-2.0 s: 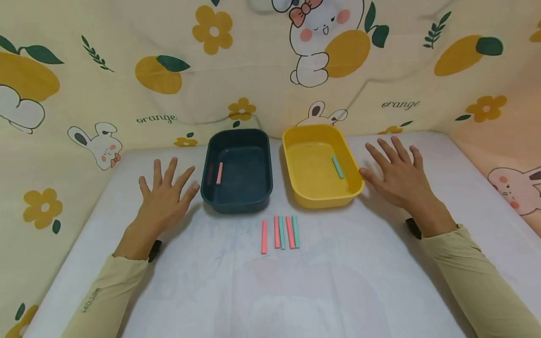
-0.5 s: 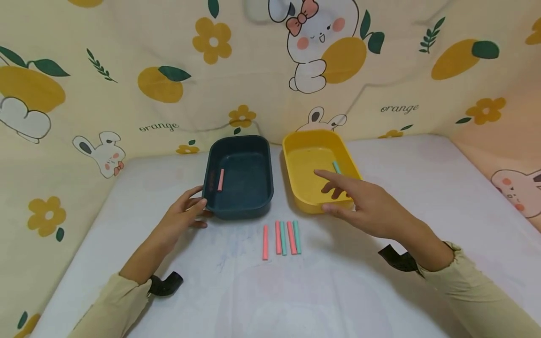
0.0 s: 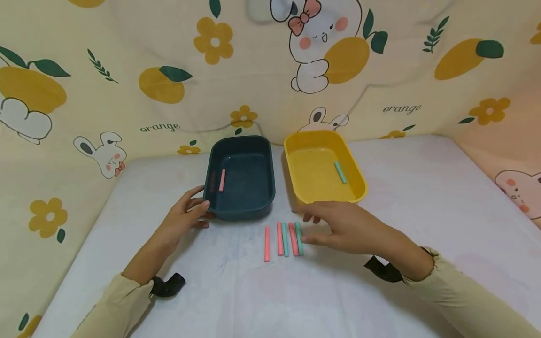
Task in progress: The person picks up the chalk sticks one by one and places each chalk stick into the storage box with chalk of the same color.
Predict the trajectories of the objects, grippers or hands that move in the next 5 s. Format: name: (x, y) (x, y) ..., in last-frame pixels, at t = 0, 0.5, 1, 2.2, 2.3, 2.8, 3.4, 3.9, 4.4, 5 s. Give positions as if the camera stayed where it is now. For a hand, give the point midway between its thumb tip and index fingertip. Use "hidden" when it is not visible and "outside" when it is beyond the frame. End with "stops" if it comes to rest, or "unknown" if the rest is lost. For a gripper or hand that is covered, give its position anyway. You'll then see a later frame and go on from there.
pink chalk stick: (293, 238) (293, 238) (293, 238) (289, 231) (289, 230) (281, 222) (270, 203) (265, 195) (260, 191) (246, 183)
right hand: (303, 227) (298, 240) (297, 240) (294, 232) (293, 231) (285, 224) (274, 205) (270, 195) (265, 191) (250, 184)

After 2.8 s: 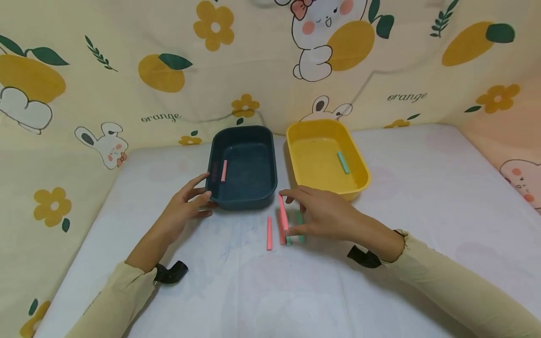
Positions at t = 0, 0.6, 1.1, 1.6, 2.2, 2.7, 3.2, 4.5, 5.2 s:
pink chalk stick: (283, 213) (272, 194) (267, 186) (262, 182) (248, 174) (234, 173) (231, 169) stops
right hand: (288, 215) (276, 196) (272, 186) (267, 182) (252, 175) (238, 173) stops

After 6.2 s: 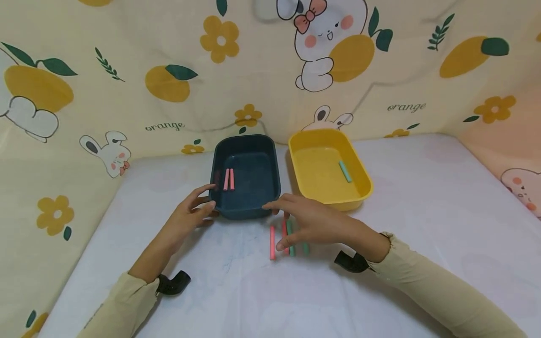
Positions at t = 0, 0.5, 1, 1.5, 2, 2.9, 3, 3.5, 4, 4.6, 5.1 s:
pink chalk stick: (286, 235) (286, 235) (285, 237) (284, 236) (281, 233) (280, 227) (281, 226) (275, 216) (266, 207) (250, 191) (241, 185)
right hand: (275, 228) (281, 237) (287, 239) (287, 238) (285, 235) (283, 228) (283, 227) (278, 216) (267, 207) (253, 190) (244, 186)

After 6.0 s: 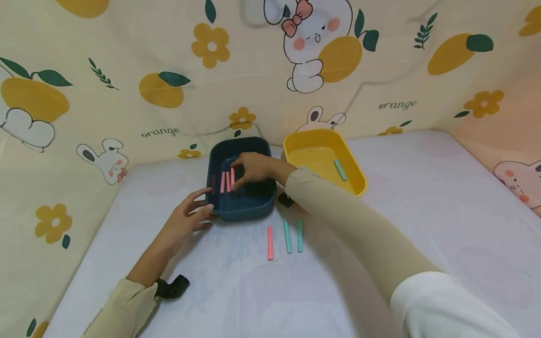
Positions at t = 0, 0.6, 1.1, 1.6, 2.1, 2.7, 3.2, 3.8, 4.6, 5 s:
right hand: (236, 178) (236, 182) (236, 182) (236, 182) (235, 179) (234, 191) (258, 217) (270, 240) (274, 245) (275, 246)

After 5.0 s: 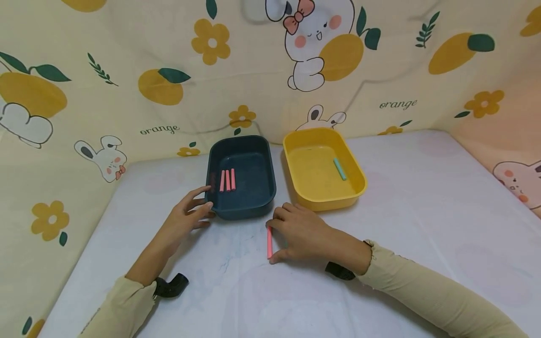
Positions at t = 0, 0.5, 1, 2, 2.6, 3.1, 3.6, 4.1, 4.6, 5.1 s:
pink chalk stick: (270, 242) (268, 240) (267, 236) (265, 230) (259, 218) (256, 202) (253, 193) (251, 187) (248, 184) (241, 181)
right hand: (275, 245) (273, 243) (272, 239) (269, 231) (264, 219) (261, 204) (257, 194) (254, 188) (252, 184) (246, 181)

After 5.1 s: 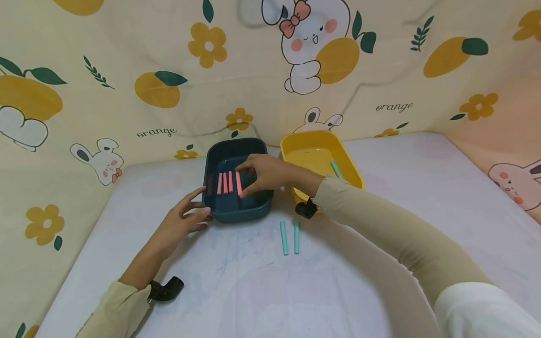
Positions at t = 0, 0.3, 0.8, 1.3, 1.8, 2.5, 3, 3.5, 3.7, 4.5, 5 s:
right hand: (243, 184) (242, 182) (240, 179) (241, 181) (240, 182) (238, 179) (237, 179) (241, 184) (243, 187) (271, 201) (302, 196)

